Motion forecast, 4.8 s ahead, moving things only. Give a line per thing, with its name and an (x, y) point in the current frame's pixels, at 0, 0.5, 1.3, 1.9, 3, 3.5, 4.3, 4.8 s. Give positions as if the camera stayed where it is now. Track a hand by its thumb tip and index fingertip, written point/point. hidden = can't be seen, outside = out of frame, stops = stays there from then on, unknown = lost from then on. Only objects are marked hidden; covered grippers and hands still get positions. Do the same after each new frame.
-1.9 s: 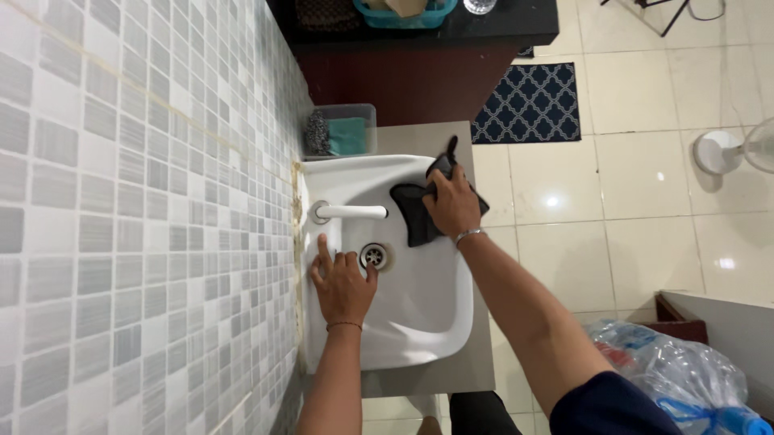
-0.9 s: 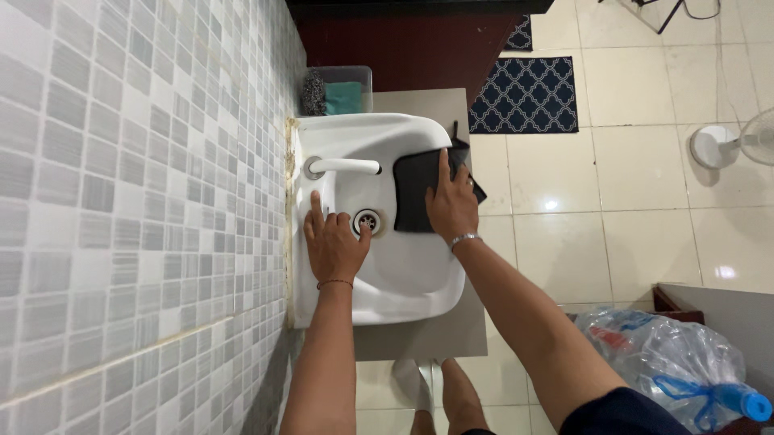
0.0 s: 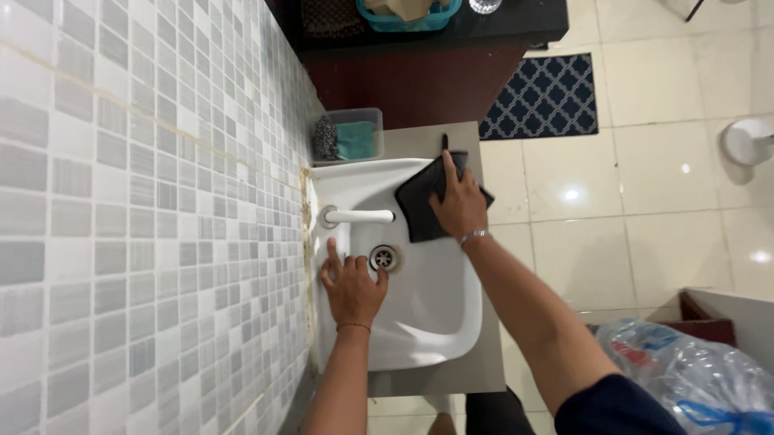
dark gray cleaning cloth: (437, 197) (449, 223) (467, 299) (435, 201) (461, 381) (388, 341) (350, 272) (369, 322)
left hand: (379, 266)/(362, 268) (381, 266)/(366, 257) (497, 317)/(461, 284) (465, 175)/(405, 205) (489, 371)/(442, 355) (385, 332)/(359, 309) (353, 269)/(336, 235) (368, 324)/(344, 290)
right hand: (433, 198)/(448, 153) (445, 232)/(479, 183) (515, 324)/(547, 295) (532, 243)/(539, 210) (520, 386)/(501, 367) (423, 357)/(412, 331) (369, 308)/(356, 294) (413, 358)/(395, 327)

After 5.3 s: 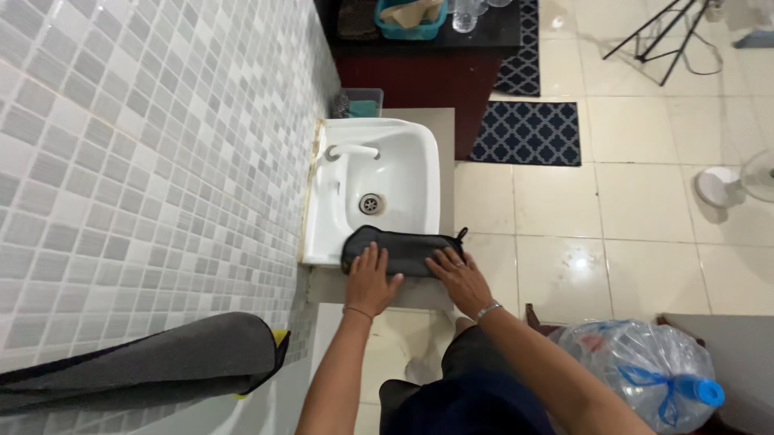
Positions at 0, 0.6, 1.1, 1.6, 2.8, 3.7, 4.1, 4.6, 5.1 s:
dark gray cleaning cloth: (403, 254) (423, 225) (412, 171) (418, 204) (347, 213) (355, 249) (412, 256) (423, 235) (398, 181)
left hand: (400, 274)/(383, 248) (444, 224)/(412, 211) (432, 155)/(385, 172) (421, 201)/(407, 188) (342, 208)/(336, 180) (358, 256)/(334, 247) (408, 267)/(389, 248) (397, 223)/(395, 215) (369, 241)/(368, 227)
right hand: (450, 276)/(429, 258) (479, 279)/(474, 245) (479, 235)/(475, 207) (476, 235)/(474, 205) (415, 229)/(402, 224) (402, 269)/(390, 255) (460, 276)/(452, 275) (423, 264)/(416, 238) (402, 196)/(388, 185)

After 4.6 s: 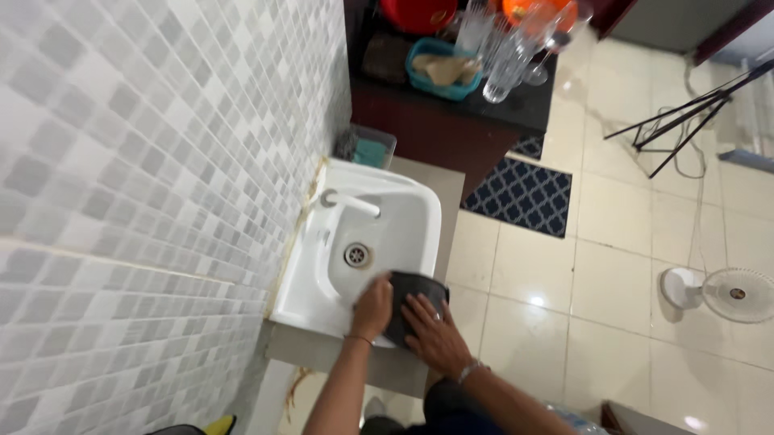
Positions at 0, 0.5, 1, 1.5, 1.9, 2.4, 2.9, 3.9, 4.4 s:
dark gray cleaning cloth: (414, 307) (398, 231) (392, 276) (422, 282) (430, 234) (413, 247) (421, 286) (326, 296) (318, 307)
left hand: (388, 284)/(388, 273) (354, 300)/(357, 283) (370, 316)/(356, 292) (390, 324)/(367, 304) (409, 333)/(386, 318) (427, 347)/(411, 339) (413, 408)/(403, 397) outside/(333, 427) (309, 395)/(310, 381)
right hand: (407, 340)/(406, 308) (398, 250)/(386, 232) (398, 310)/(386, 295) (433, 302)/(415, 284) (437, 244)/(424, 231) (424, 264)/(408, 257) (425, 315)/(409, 306) (331, 328)/(316, 300) (327, 332)/(306, 309)

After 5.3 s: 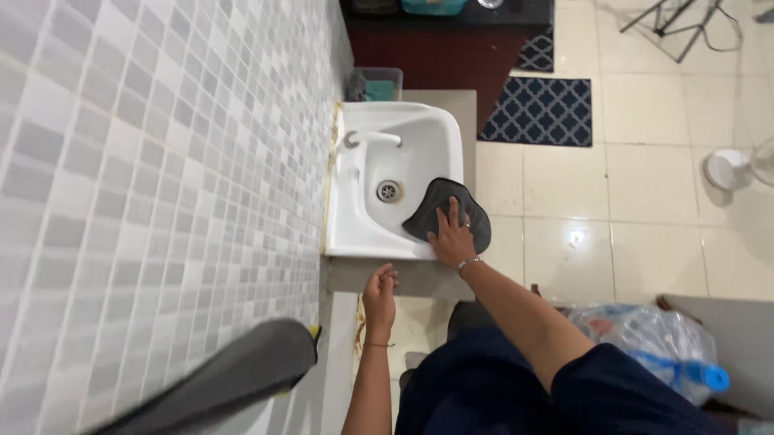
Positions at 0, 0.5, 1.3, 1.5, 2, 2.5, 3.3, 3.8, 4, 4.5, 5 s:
dark gray cleaning cloth: (447, 216) (436, 133) (446, 194) (442, 206) (444, 172) (439, 129) (437, 208) (440, 191) (442, 167) (431, 140) (435, 216)
left hand: (389, 278)/(391, 267) (351, 186)/(351, 166) (359, 179)/(359, 174) stops
right hand: (430, 236)/(440, 208) (428, 157)/(426, 116) (433, 218)/(434, 188) (433, 229)/(440, 204) (433, 174)/(458, 162) (432, 132)/(441, 98) (428, 216)/(433, 207) (427, 194)/(434, 180) (428, 171)/(434, 156) (424, 158)/(420, 139) (419, 228)/(423, 219)

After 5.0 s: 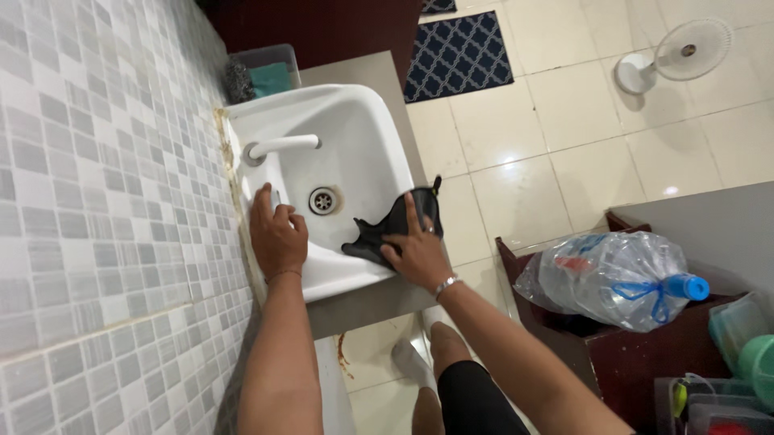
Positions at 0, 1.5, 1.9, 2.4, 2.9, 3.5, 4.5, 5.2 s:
dark gray cleaning cloth: (398, 230) (367, 127) (388, 187) (366, 118) (362, 124) (392, 210) (369, 130) (395, 218)
right hand: (383, 250)/(384, 236) (364, 139)/(382, 87) (381, 204)/(389, 160) (359, 119)/(380, 86) (366, 128)/(345, 97) (390, 225)/(387, 205) (368, 138)/(362, 128) (387, 237)/(391, 219)

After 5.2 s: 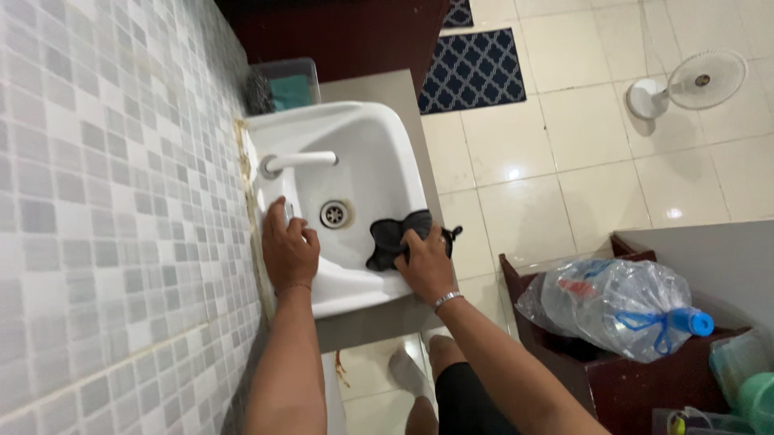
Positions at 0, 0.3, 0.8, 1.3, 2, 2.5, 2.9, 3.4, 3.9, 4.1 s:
dark gray cleaning cloth: (409, 240) (410, 229) (394, 158) (378, 142) (405, 246) (402, 196) (391, 161) (409, 230) (395, 154) (388, 137)
right hand: (400, 258)/(405, 241) (402, 240)/(404, 226) (387, 165)/(387, 152) (376, 148)/(369, 137) (401, 264)/(403, 244) (396, 205)/(397, 191) (386, 182)/(384, 132) (402, 250)/(435, 212) (387, 169)/(416, 148) (381, 144)/(403, 105)

